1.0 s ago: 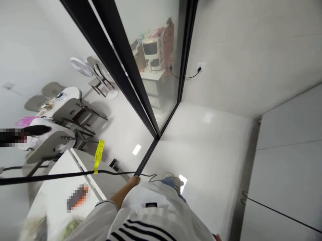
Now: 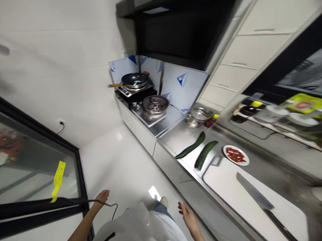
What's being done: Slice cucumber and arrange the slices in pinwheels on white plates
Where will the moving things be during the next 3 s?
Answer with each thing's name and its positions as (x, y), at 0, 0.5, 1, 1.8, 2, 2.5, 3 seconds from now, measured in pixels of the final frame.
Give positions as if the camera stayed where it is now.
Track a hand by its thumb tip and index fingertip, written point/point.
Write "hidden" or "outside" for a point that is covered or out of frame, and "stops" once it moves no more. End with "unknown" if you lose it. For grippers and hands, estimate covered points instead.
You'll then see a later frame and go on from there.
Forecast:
straight green cucumber: (204, 154) (204, 154) (202, 156) (220, 190) (220, 192) (216, 189) (218, 191)
black-handled kitchen knife: (262, 201) (262, 201) (262, 201) (299, 221) (298, 226) (281, 217) (279, 214)
left hand: (114, 188)/(115, 191) (178, 163)/(181, 161) (205, 165)/(206, 168) (272, 216)/(275, 207) (266, 213)/(269, 203) (263, 212)/(260, 199) (265, 207)/(269, 202)
right hand: (182, 202)/(178, 204) (233, 206)/(225, 208) (266, 219)/(258, 215) (307, 236)/(297, 226) outside/(298, 235) (296, 237)/(285, 231) (294, 234)/(281, 228)

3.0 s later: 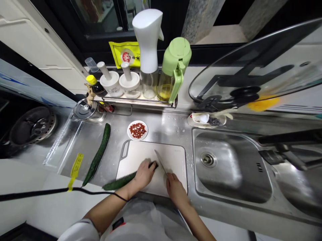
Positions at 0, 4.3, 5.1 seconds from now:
black-handled kitchen knife: (163, 167) (168, 171) (168, 171)
white squarish plate: hidden (239, 194) (165, 132)
left hand: (153, 170)/(156, 162) (170, 222)/(173, 209) (146, 193)/(149, 184)
right hand: (169, 179)/(166, 176) (236, 205)/(237, 203) (172, 143)/(176, 143)

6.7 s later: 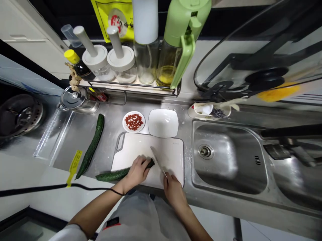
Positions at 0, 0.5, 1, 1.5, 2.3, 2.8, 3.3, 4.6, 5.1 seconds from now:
black-handled kitchen knife: (161, 167) (158, 165) (159, 173) (160, 175) (160, 172) (159, 169) (158, 168) (158, 165) (160, 174)
right hand: (167, 177)/(163, 174) (167, 178)/(162, 174) (173, 194)/(163, 181) (174, 197)/(164, 184) (174, 191)/(164, 184) (173, 189)/(163, 180) (170, 185)/(161, 178) (170, 183)/(163, 176) (173, 192)/(164, 185)

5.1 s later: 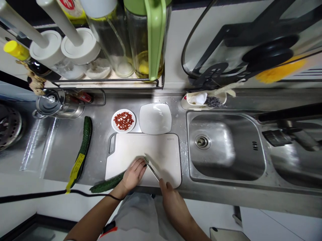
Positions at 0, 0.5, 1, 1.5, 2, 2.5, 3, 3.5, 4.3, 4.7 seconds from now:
black-handled kitchen knife: (155, 173) (156, 173) (155, 173) (154, 170) (152, 166) (150, 164) (154, 170) (156, 174) (154, 171) (153, 168)
right hand: (169, 192)/(160, 184) (171, 192)/(161, 185) (171, 192)/(160, 182) (168, 189)/(158, 178) (164, 183)/(156, 177) (160, 177)/(154, 173) (168, 188)/(159, 179) (171, 195)/(161, 186) (169, 190)/(159, 180) (167, 186)/(157, 178)

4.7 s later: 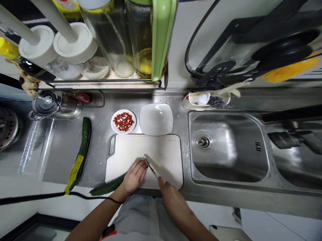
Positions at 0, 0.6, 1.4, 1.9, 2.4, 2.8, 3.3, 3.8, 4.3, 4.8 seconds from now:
black-handled kitchen knife: (154, 170) (150, 166) (156, 174) (157, 175) (156, 174) (154, 170) (151, 167) (150, 165) (159, 164) (155, 175)
cucumber slice: hidden (154, 163) (154, 163) (154, 163) (154, 163) (154, 163) (154, 163) (154, 163) (161, 161) (161, 160)
right hand: (168, 190)/(158, 181) (162, 180)/(155, 175) (171, 194)/(161, 185) (174, 197)/(162, 189) (172, 195)/(161, 185) (168, 189)/(158, 182) (164, 185)/(156, 178) (161, 180)/(153, 173) (172, 185)/(164, 175) (171, 195)/(161, 187)

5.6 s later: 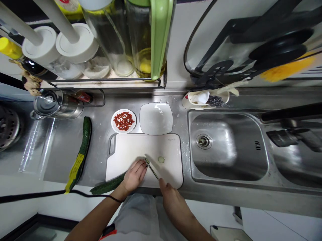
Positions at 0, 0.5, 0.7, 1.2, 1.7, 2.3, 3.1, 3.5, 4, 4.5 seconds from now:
black-handled kitchen knife: (154, 171) (152, 166) (151, 165) (148, 161) (155, 159) (155, 174) (154, 170) (152, 167) (149, 163) (151, 161)
cucumber slice: hidden hidden (148, 162) (149, 160) (154, 157) stops
cucumber slice: hidden hidden hidden hidden hidden hidden hidden hidden (150, 164) (157, 164)
right hand: (170, 191)/(160, 184) (165, 185)/(157, 178) (163, 183)/(156, 176) (159, 177)/(153, 170) (164, 178)/(158, 167) (170, 193)/(160, 185) (168, 190)/(158, 182) (164, 185)/(156, 177) (159, 179)/(153, 171) (162, 179)/(155, 169)

